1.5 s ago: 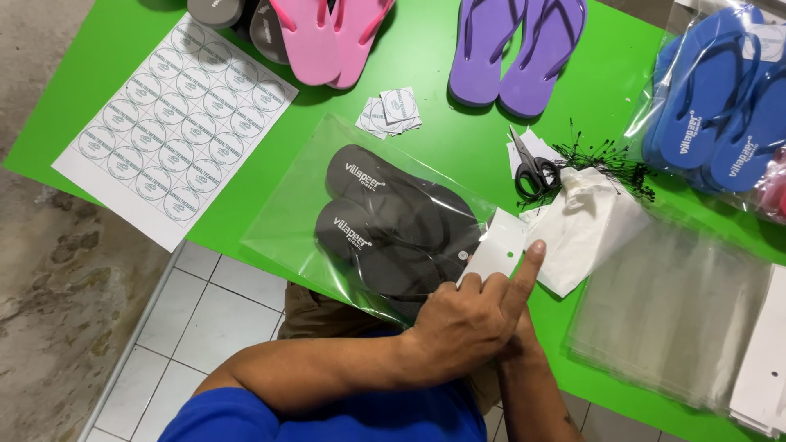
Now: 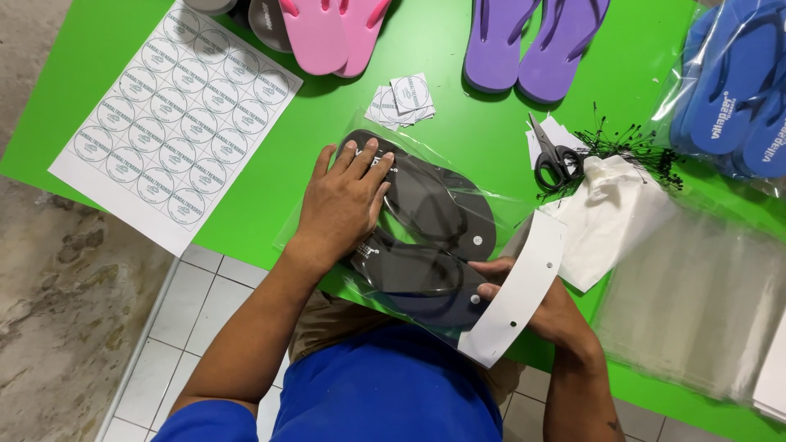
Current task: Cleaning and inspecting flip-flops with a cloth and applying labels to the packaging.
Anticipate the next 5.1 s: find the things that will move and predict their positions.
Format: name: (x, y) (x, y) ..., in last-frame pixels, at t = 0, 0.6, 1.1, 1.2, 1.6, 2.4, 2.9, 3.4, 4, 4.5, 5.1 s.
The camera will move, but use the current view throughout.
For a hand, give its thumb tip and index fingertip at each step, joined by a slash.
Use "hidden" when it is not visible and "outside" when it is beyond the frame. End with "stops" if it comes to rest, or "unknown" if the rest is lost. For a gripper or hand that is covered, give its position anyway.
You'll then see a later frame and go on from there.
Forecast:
pair of black flip-flops: (411, 231) (406, 228) (391, 226) (392, 227) (390, 240) (396, 238) (400, 239) (403, 238) (402, 238) (401, 230) (404, 230)
left hand: (389, 183)/(391, 156) (361, 178)/(370, 154) (335, 166)/(350, 139) (321, 156)/(335, 126) (325, 134)/(320, 106) (342, 137)/(334, 111) (348, 125)/(342, 111) (347, 124)/(341, 102) (348, 121)/(342, 104) (333, 170)/(318, 141) (313, 246)/(298, 252)
right hand: (480, 289)/(476, 261) (486, 312)/(477, 263) (467, 301)/(478, 260) (466, 299)/(491, 243) (482, 279)/(495, 236) (467, 300)/(492, 238) (446, 332)/(497, 225) (444, 329)/(497, 223) (433, 324)/(494, 227) (442, 317)/(500, 229) (450, 317)/(503, 227)

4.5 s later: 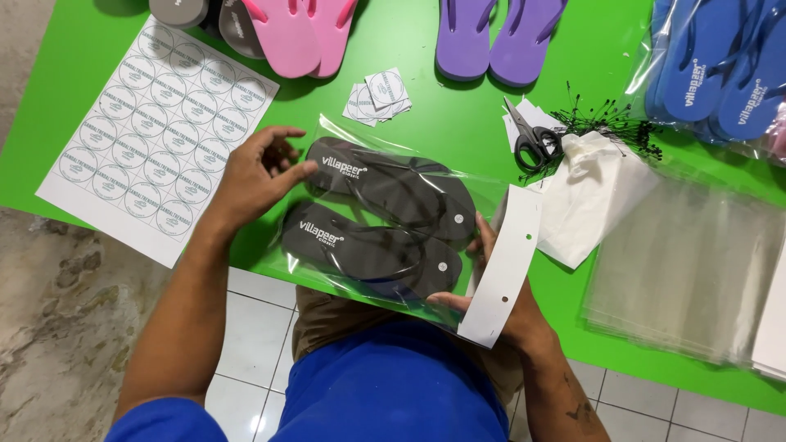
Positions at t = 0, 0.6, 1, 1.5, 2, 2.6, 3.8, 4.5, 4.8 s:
pair of black flip-flops: (382, 221) (386, 222) (386, 221) (388, 220) (392, 225) (396, 224) (409, 222) stops
clear plastic bag with white header: (409, 228) (411, 228) (410, 226) (412, 227) (414, 232) (422, 234) (428, 234) stops
single cut-out label: (386, 87) (386, 87) (386, 87) (386, 87) (386, 87) (386, 87) (385, 85) (506, 238) (493, 260)
left hand: (314, 170)/(297, 143) (301, 247)/(288, 254) (351, 192)/(342, 147) (368, 201)/(356, 148) (370, 202)/(357, 147) (365, 187)/(355, 138) (379, 106)/(365, 87) (505, 259)/(489, 266) (499, 282)/(481, 286)
right hand: (434, 306)/(483, 214) (442, 305)/(487, 212) (441, 304)/(479, 204) (517, 255)/(501, 222) (538, 225)/(521, 244) (553, 257)/(545, 267) (529, 273)/(526, 284) (491, 264)/(510, 239) (499, 243)/(500, 249)

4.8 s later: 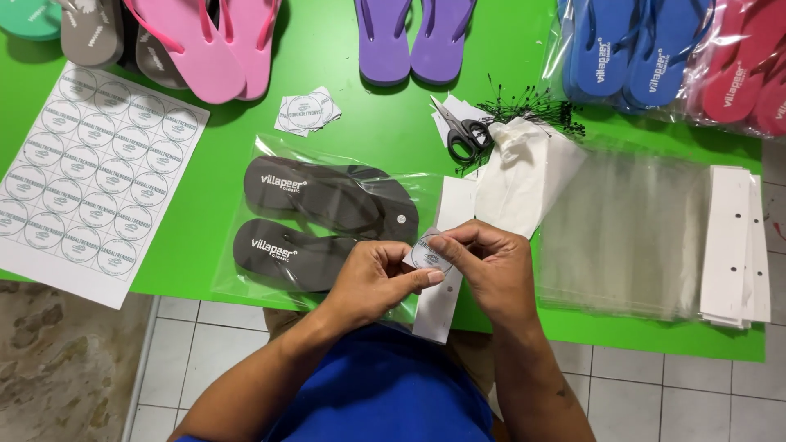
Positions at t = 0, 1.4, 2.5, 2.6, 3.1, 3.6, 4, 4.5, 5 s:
pair of black flip-flops: (327, 227) (329, 235) (330, 234) (330, 233) (329, 234) (344, 249) (344, 237) (394, 232) (393, 225)
clear plastic bag with white header: (344, 237) (348, 238) (348, 235) (348, 234) (347, 239) (357, 246) (359, 224) (394, 212) (393, 198)
single cut-out label: (430, 253) (422, 247) (395, 241) (395, 242) (395, 242) (400, 244) (399, 210) (400, 165) (403, 172)
left hand: (440, 274)/(425, 280) (289, 247)/(259, 203) (296, 253)/(262, 205) (296, 253)/(262, 205) (300, 226)/(258, 179) (442, 187)/(437, 168) (417, 142)/(414, 145) (345, 114)/(342, 128) (385, 137)/(372, 124)
right hand: (428, 236)/(431, 242) (443, 255)/(445, 263) (416, 244)/(423, 243) (447, 235)/(442, 240) (455, 248)/(466, 261) (460, 246)/(466, 255) (506, 205)/(489, 205) (468, 139)/(470, 144) (432, 144)/(454, 134)

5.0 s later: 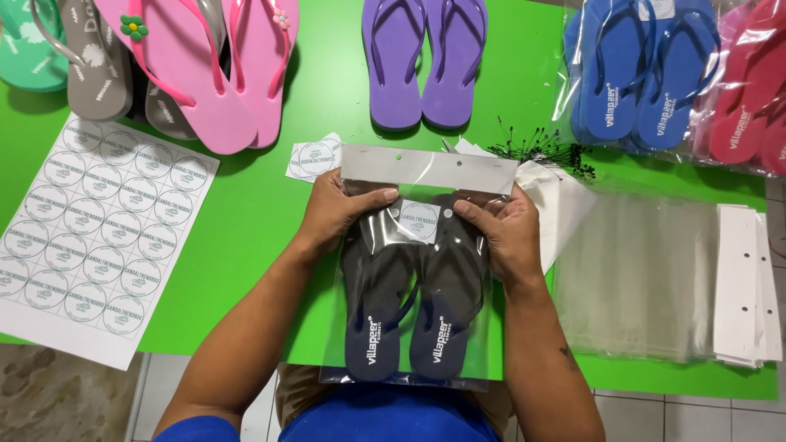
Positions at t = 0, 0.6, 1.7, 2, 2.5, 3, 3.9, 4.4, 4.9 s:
pair of black flip-flops: (414, 285) (415, 278) (410, 281) (411, 278) (414, 286) (414, 286) (415, 247) (418, 237) (438, 257)
clear plastic bag with white header: (416, 264) (417, 266) (413, 265) (413, 261) (415, 267) (416, 264) (411, 222) (409, 214) (427, 234)
single cut-out label: (418, 221) (422, 220) (418, 216) (419, 215) (419, 219) (419, 218) (400, 185) (388, 172) (410, 190)
left hand: (402, 193)/(387, 177) (376, 174)/(373, 182) (373, 167)/(371, 178) (374, 167)/(378, 181) (376, 177)/(384, 189) (383, 177)/(387, 190) (346, 156)/(362, 175) (325, 155)/(346, 166) (347, 171)/(368, 178)
right hand: (450, 199)/(472, 188) (482, 180)/(479, 199) (510, 173)/(494, 199) (502, 176)/(497, 199) (508, 177)/(492, 200) (510, 177)/(492, 200) (542, 232)/(470, 234) (447, 300)/(445, 299) (456, 322)/(477, 278)

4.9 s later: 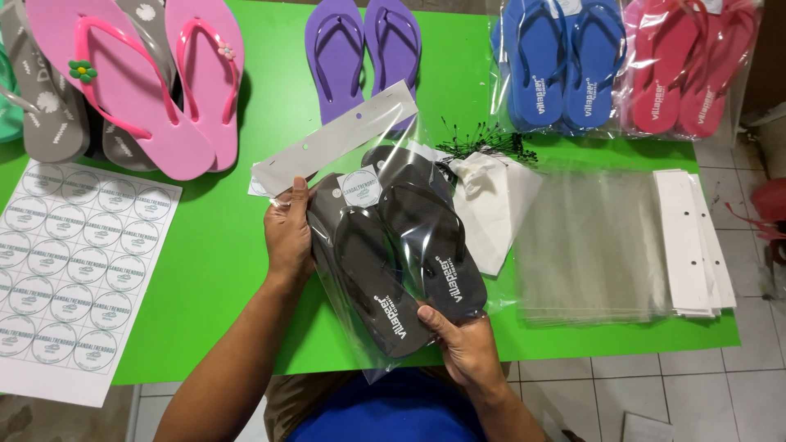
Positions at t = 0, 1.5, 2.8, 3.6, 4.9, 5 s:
pair of black flip-flops: (397, 249) (584, 46) stops
clear plastic bag with white header: (384, 230) (581, 42) stops
single cut-out label: (359, 188) hidden outside stops
small stack of cut-out labels: (258, 185) (258, 185) (258, 185) (288, 161) (267, 149) (267, 149)
left hand: (300, 179)/(322, 184) (416, 243)/(410, 225) (373, 231)/(367, 220) (298, 162)/(272, 134) (360, 170)/(358, 158) (351, 158)/(336, 135)
right hand: (423, 309)/(440, 267) (608, 107)/(590, 127) (385, 220)/(393, 204) (378, 229)/(384, 221) (373, 234)/(371, 235) (371, 235)/(371, 235)

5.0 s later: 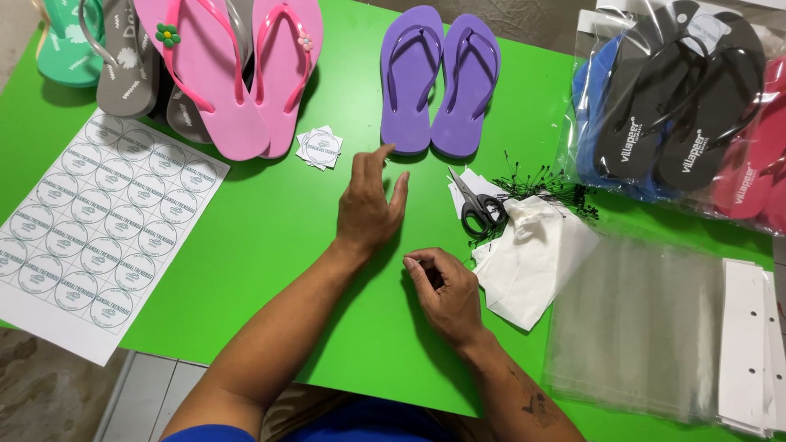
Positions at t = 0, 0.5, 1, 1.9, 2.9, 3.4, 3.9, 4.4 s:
purple flip-flop: (410, 80) (412, 79) (408, 73) (393, 239) (391, 297) (407, 296) (406, 273) (409, 255)
left hand: (403, 176)/(394, 149) (447, 141)/(383, 105) (414, 141)/(356, 106) (383, 184)/(388, 203) (419, 243)/(412, 249) (435, 252)/(451, 266) (418, 217)/(447, 243) (409, 192)/(438, 226)
right hand: (406, 260)/(406, 259) (409, 263)/(407, 262) (414, 261)/(412, 260) (385, 283)/(394, 289) (453, 248)/(447, 234) (492, 240)/(476, 253) (511, 225)/(531, 211) (545, 218)/(553, 210)

